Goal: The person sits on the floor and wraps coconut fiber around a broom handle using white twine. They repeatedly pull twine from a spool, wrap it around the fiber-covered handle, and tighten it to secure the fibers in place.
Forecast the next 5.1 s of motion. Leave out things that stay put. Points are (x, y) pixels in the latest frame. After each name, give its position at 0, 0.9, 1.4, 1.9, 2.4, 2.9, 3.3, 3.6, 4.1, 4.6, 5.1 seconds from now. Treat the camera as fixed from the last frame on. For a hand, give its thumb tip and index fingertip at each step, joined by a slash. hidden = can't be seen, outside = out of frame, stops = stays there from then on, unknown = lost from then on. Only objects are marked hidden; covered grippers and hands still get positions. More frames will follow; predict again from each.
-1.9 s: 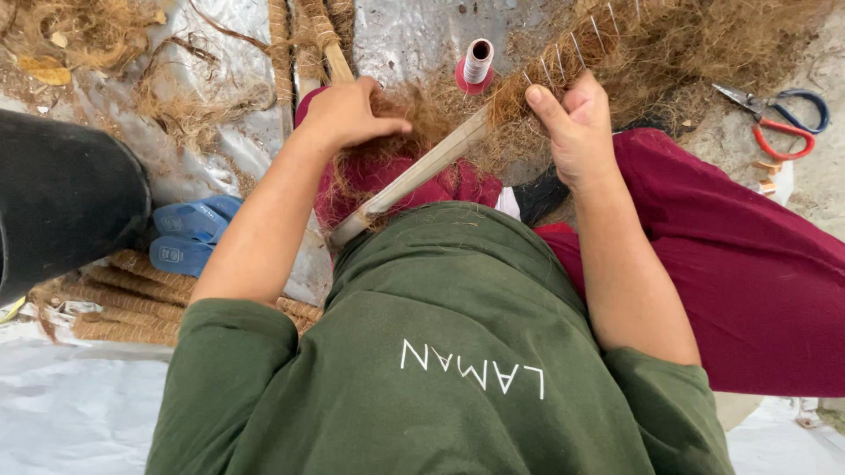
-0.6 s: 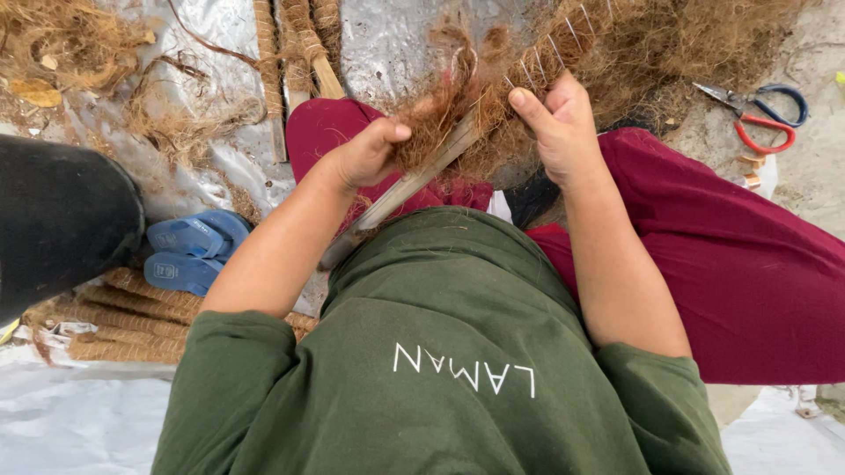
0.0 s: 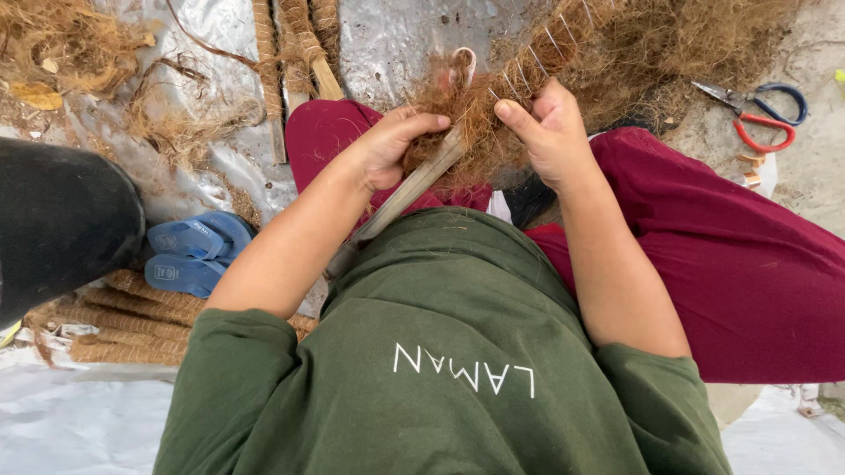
clump of brown coconut fiber: (444, 106) (428, 98) (422, 116) (436, 128) (442, 131) (450, 143) (441, 140) (444, 145) (446, 139) (456, 149) (452, 144)
left hand: (449, 118)/(458, 116) (423, 86)/(428, 80) (408, 134)/(419, 147) (438, 181)/(438, 136) (440, 135)/(449, 127) (468, 153)/(467, 123) (443, 121)/(462, 135) (449, 124)/(468, 109) (462, 135)/(471, 109) (461, 172)/(461, 112) (469, 154)/(473, 117)
right hand: (501, 107)/(533, 112) (489, 117)/(496, 100) (491, 112)/(499, 99) (495, 109)/(505, 100) (494, 107)/(510, 102) (488, 107)/(509, 104) (488, 111)/(519, 115) (485, 107)/(518, 111) (477, 126)/(507, 106) (468, 130)/(485, 84) (469, 130)/(488, 91)

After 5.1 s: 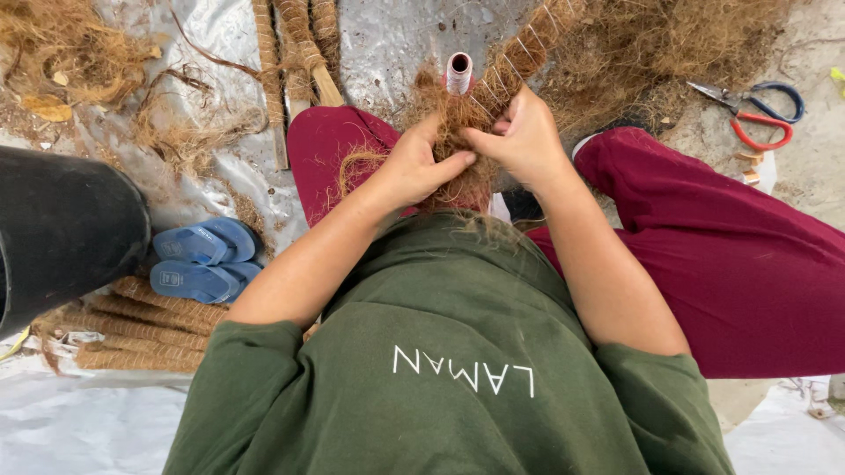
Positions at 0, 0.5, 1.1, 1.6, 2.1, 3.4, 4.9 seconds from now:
fiber-wrapped wooden pole: (478, 111) (478, 112) (478, 111) (475, 115) (471, 111) (454, 102) (475, 110)
clump of brown coconut fiber: (452, 148) (449, 149) (438, 163) (435, 166) (434, 165) (430, 167) (451, 167)
left hand: (468, 157)/(471, 121) (470, 162)/(445, 110) (444, 116)/(467, 124) (455, 151)/(467, 130) (448, 174)/(475, 150) (461, 131)/(463, 126) (469, 176)/(462, 128)
right hand: (468, 134)/(486, 96) (469, 138)/(477, 124) (464, 133)/(489, 118) (462, 133)/(485, 125) (459, 131)/(465, 102) (483, 122)/(504, 140) (471, 112)/(477, 103)

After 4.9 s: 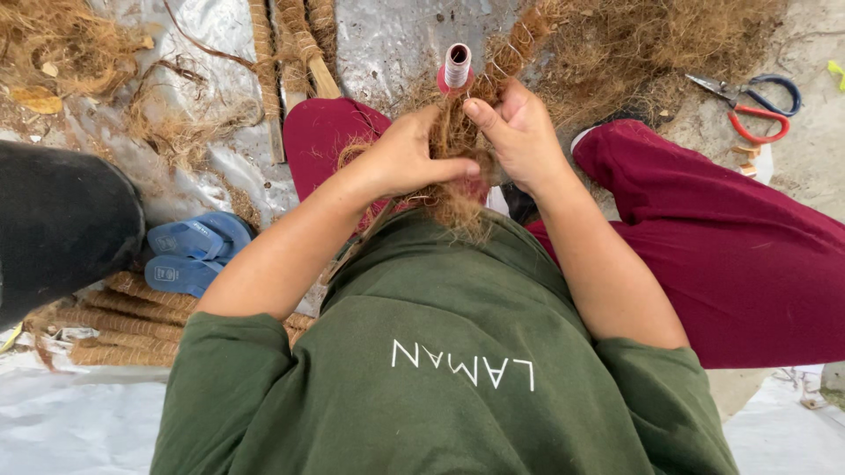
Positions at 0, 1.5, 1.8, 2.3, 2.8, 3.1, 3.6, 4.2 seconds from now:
fiber-wrapped wooden pole: (473, 103) (468, 103) (467, 103) (459, 94) (434, 84) (460, 102) (485, 136) (474, 101)
clump of brown coconut fiber: (449, 161) (428, 158) (424, 160) (422, 157) (413, 153) (403, 177) (415, 191) (420, 143)
white twine strand: (488, 87) (472, 106) (471, 105) (471, 103) (455, 90) (476, 84) (482, 133) (500, 110)
left hand: (468, 169)/(460, 121) (442, 155)/(457, 126) (417, 101)/(462, 117) (453, 120)/(465, 104) (428, 94)/(448, 93) (424, 120)/(451, 155) (450, 136)/(477, 188) (434, 169)/(444, 92)
right hand: (470, 104)/(475, 96) (451, 138)/(480, 106) (454, 132)/(476, 100) (471, 132)/(485, 84) (476, 113)/(478, 115) (478, 127)/(486, 114) (485, 159)/(465, 133) (470, 113)/(477, 78)

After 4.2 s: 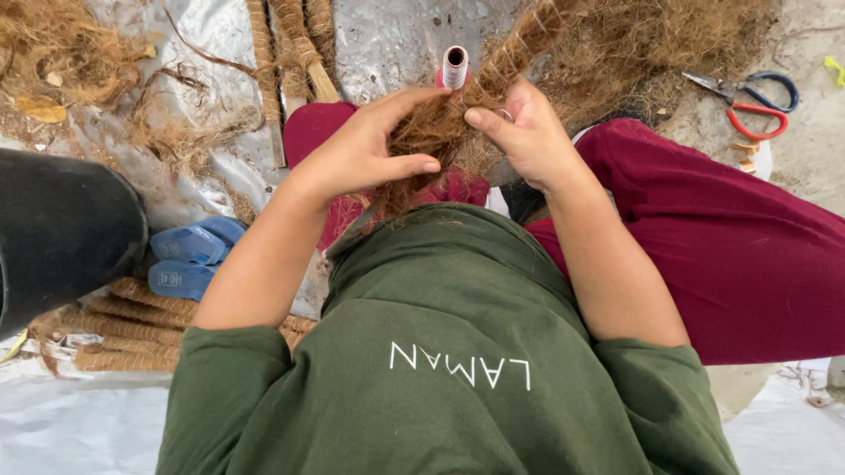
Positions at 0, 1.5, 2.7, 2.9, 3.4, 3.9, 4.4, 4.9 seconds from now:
clump of brown coconut fiber: (420, 145) (437, 145) (435, 149) (429, 155) (434, 160) (430, 158) (433, 152) (431, 151)
white twine strand: (499, 111) (488, 83) (490, 93) (491, 92) (486, 97) (484, 94) stops
left hand: (434, 171)/(442, 94) (427, 151)/(457, 126) (422, 177)/(420, 126) (447, 94)/(447, 55) (455, 168)/(458, 146) (460, 178)/(446, 122) (447, 169)/(456, 127) (453, 170)/(449, 131)
right hand: (469, 115)/(475, 80) (485, 93)/(493, 63) (473, 104)/(495, 82) (472, 103)/(495, 82) (467, 111)/(485, 73) (461, 113)/(485, 92) (470, 100)/(491, 72) (471, 104)/(494, 79)

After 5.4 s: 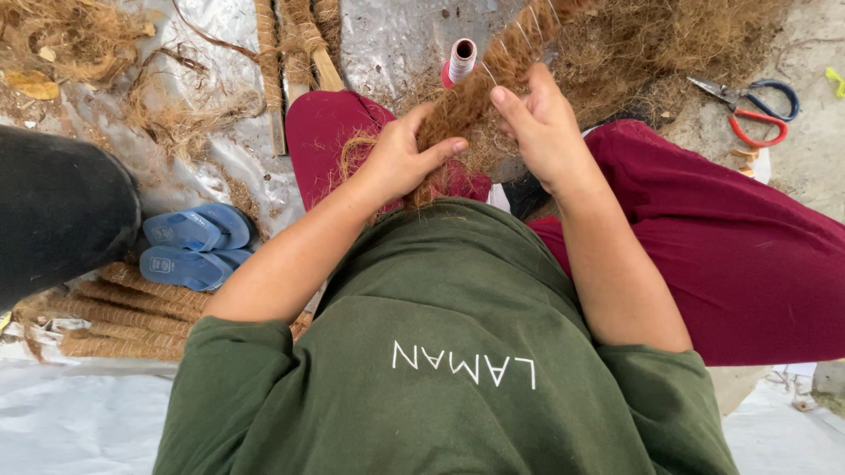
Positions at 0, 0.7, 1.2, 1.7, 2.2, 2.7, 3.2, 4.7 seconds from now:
fiber-wrapped wooden pole: (475, 90) (479, 96) (483, 109) (485, 104) (478, 98) (474, 97) stops
clump of brown coconut fiber: (436, 137) (428, 148) (427, 161) (424, 165) (425, 166) (426, 160) (426, 158) (428, 169)
white twine strand: (490, 75) (483, 91) (483, 109) (482, 107) (481, 95) (477, 89) stops
left hand: (464, 147)/(445, 106) (424, 125)/(443, 162) (434, 139)/(464, 183) (438, 137)/(465, 103) (467, 147)/(475, 129) (462, 174)/(445, 113) (426, 100)/(454, 121) (467, 153)/(474, 116)
right hand: (496, 93)/(507, 94) (499, 102)/(501, 95) (493, 121)/(484, 109) (488, 115)/(485, 90) (484, 109)/(488, 92) (479, 102)/(506, 115) (483, 103)/(518, 113) (462, 123)/(476, 121)

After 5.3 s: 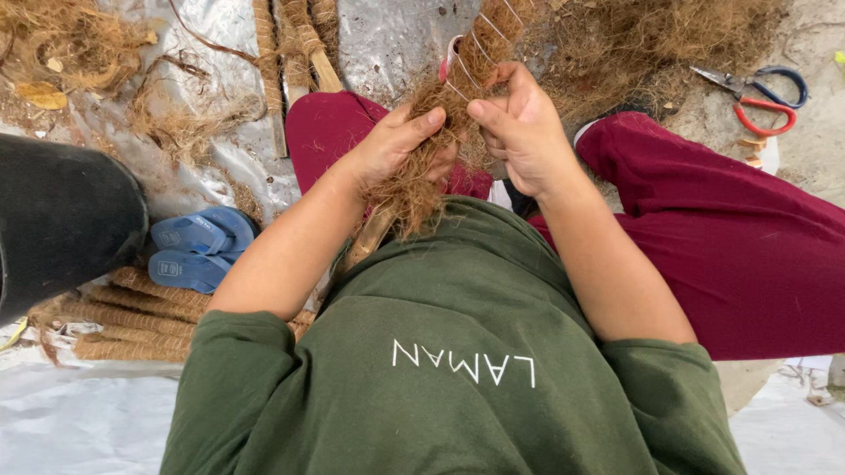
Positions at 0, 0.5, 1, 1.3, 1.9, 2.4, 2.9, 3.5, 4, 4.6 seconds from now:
fiber-wrapped wooden pole: (457, 92) (479, 102) (480, 96) (479, 94) (467, 82) (487, 93) (482, 95) (495, 97) stops
clump of brown coconut fiber: (415, 164) (424, 171) (436, 157) (440, 147) (420, 151) (428, 160) (427, 159) (441, 155) (440, 164) (438, 149)
white twine strand: (459, 90) (484, 97) (483, 88) (487, 81) (471, 82) (497, 85) (494, 79) (508, 71) (510, 75) (523, 62)
left hand: (439, 110)/(455, 125) (455, 116)/(467, 91) (446, 110)/(459, 89) (458, 142)/(453, 96) (431, 108)/(449, 91) (456, 135)/(468, 95) (442, 140)/(456, 117) (431, 138)/(437, 126) (423, 168)/(427, 168) (394, 157)/(382, 164)
right hand: (478, 106)/(487, 79) (480, 110)/(502, 102) (475, 103)/(487, 49) (479, 92)/(491, 49) (485, 102)/(482, 64) (473, 110)/(482, 86) (481, 92)/(494, 66) (500, 82)/(516, 46) (502, 91)/(518, 55) (508, 79)/(528, 35)

